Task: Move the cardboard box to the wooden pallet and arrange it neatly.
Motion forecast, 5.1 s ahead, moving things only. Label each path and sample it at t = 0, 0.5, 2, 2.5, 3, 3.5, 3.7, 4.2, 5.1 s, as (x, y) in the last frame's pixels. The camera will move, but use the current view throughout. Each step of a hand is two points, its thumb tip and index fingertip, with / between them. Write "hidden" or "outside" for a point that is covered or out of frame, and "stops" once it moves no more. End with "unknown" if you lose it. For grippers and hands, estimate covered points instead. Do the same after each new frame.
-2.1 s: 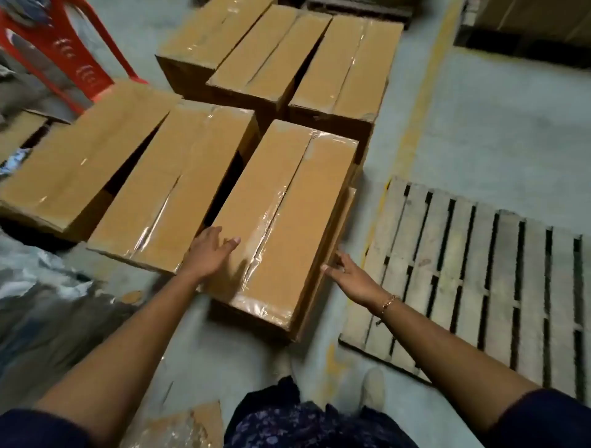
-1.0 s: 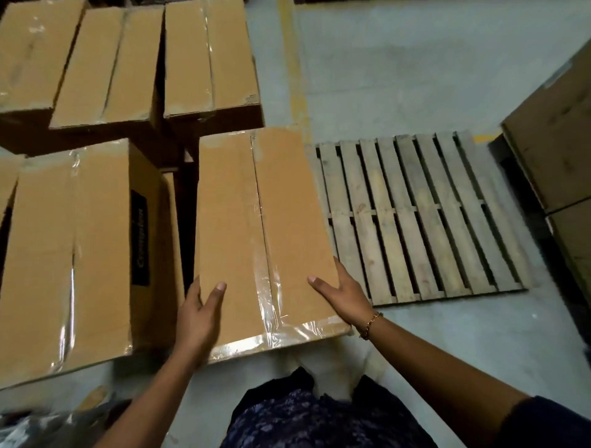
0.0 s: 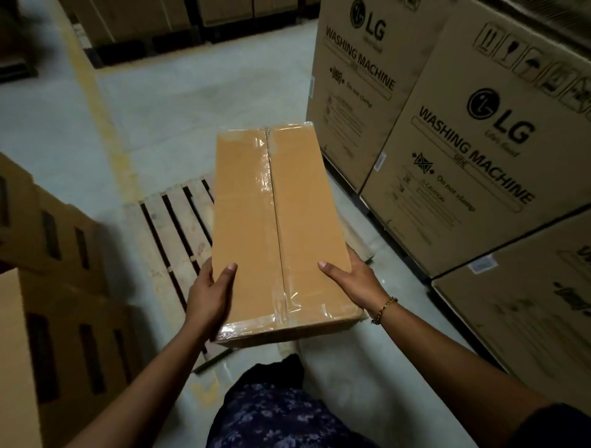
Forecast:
taped brown cardboard box: (277, 233) (317, 170) (313, 132) (299, 147) (296, 153) (294, 154) (294, 157) (293, 158) (296, 162)
left hand: (231, 264)/(223, 254) (286, 191)/(272, 192) (304, 148)/(292, 152) (291, 158)/(282, 161) (289, 166)/(280, 168) (282, 182)/(286, 184) (282, 192)/(288, 189) (284, 193)/(285, 190) (284, 187)/(290, 188)
right hand: (320, 262)/(330, 245) (355, 187)/(360, 179) (336, 138)/(335, 141) (317, 145)/(315, 148) (314, 154)/(313, 154) (321, 163)/(317, 170) (322, 171)/(317, 177) (323, 174)/(316, 180) (321, 177)/(316, 182)

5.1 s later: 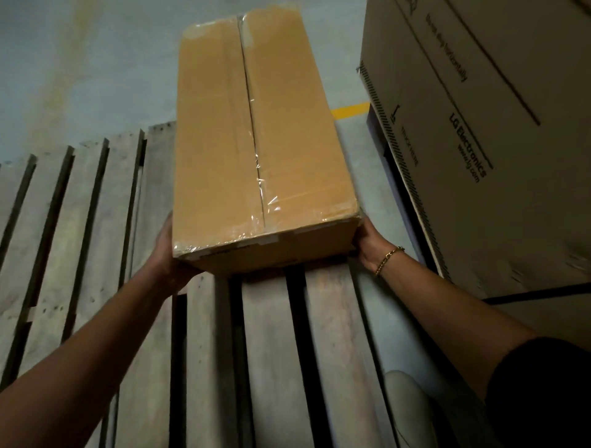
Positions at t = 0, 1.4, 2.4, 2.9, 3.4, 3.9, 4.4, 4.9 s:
taped brown cardboard box: (257, 139) (255, 142) (283, 140) stops
left hand: (187, 214)/(213, 220) (204, 171)/(208, 171) (162, 171)/(165, 173) unknown
right hand: (346, 204)/(325, 213) (338, 153)/(325, 178) (312, 125)/(329, 138) unknown

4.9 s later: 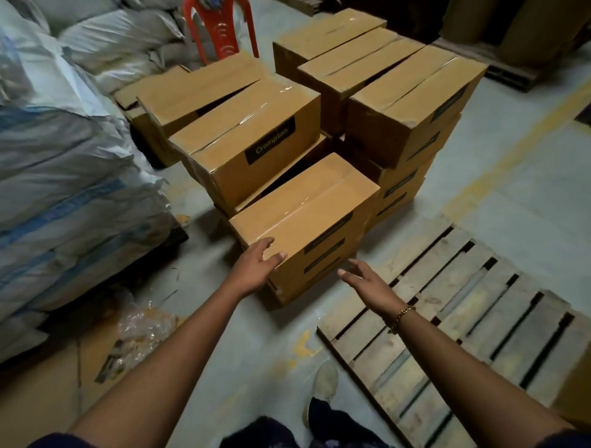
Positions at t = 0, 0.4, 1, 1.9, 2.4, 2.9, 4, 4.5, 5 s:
taped brown cardboard box: (305, 211) (305, 211) (310, 212) (377, 279) (488, 382) (570, 415) (544, 380) (549, 381) (556, 385)
left hand: (284, 251)/(273, 236) (273, 204)/(266, 200) (272, 198)/(264, 194) (332, 257)/(339, 239) (437, 356)/(437, 328) (525, 393)/(516, 362) (509, 375)/(502, 353) (521, 381)/(508, 354) (494, 401)/(507, 364)
right hand: (338, 268)/(348, 257) (311, 229)/(321, 234) (295, 234)/(305, 245) (367, 318)/(389, 331) outside outside (566, 426)/(580, 424) (565, 422)/(582, 428) outside

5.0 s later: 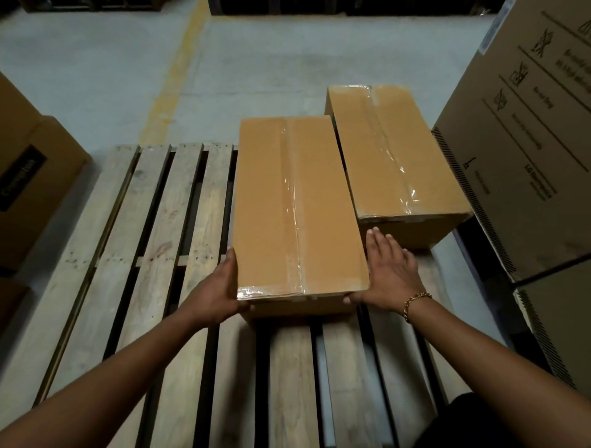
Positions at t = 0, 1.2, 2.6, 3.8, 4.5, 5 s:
taped brown cardboard box: (295, 211) (294, 164) (294, 165) (307, 175) stops
left hand: (257, 306)/(233, 240) (256, 230)/(238, 196) (263, 223)/(238, 193) outside unknown
right hand: (341, 298)/(371, 228) (337, 226)/(362, 212) (343, 223)/(362, 213) (339, 22)/(378, 29) unknown

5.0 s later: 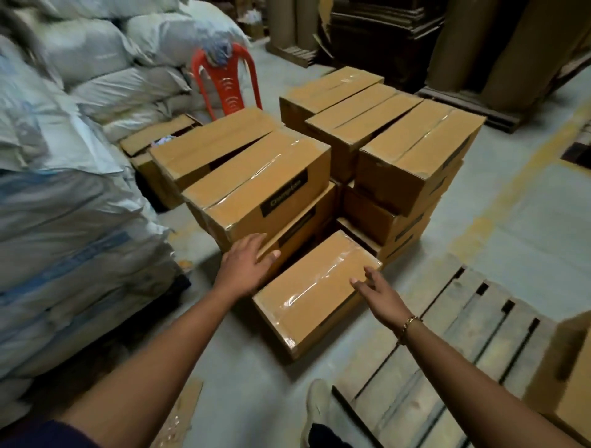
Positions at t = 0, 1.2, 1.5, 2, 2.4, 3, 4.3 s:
taped brown cardboard box: (260, 185) (252, 178) (255, 176) (272, 204) (342, 282) (465, 354) (508, 364)
left hand: (277, 248)/(265, 231) (212, 176)/(206, 177) (215, 172)/(212, 175) (227, 195)/(228, 199) (283, 268)/(283, 257) (403, 336)/(393, 325) (473, 360)/(461, 350)
right hand: (351, 279)/(363, 264) (245, 197)/(262, 207) (242, 196)/(259, 203) (257, 236)/(274, 236) (314, 337)/(338, 337) (469, 431)/(491, 435) (527, 411)/(537, 410)

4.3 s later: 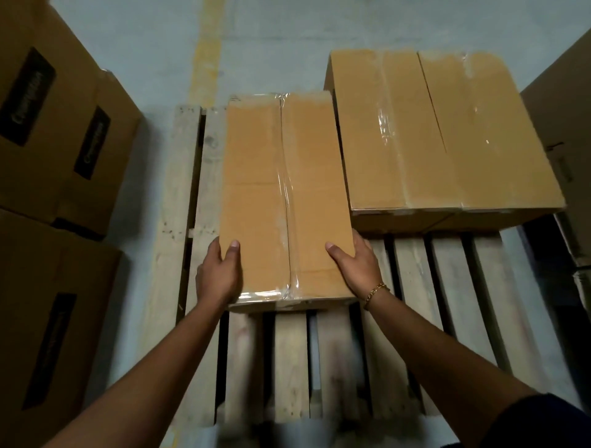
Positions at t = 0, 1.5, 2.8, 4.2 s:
taped brown cardboard box: (286, 199) (293, 189) (293, 156) (292, 154)
left hand: (233, 239)/(222, 235) (262, 267)/(238, 216) (261, 217)/(246, 183) (254, 199)/(246, 190)
right hand: (328, 244)/(339, 229) (330, 264)/(364, 208) (331, 216)/(352, 196) (336, 213)/(344, 193)

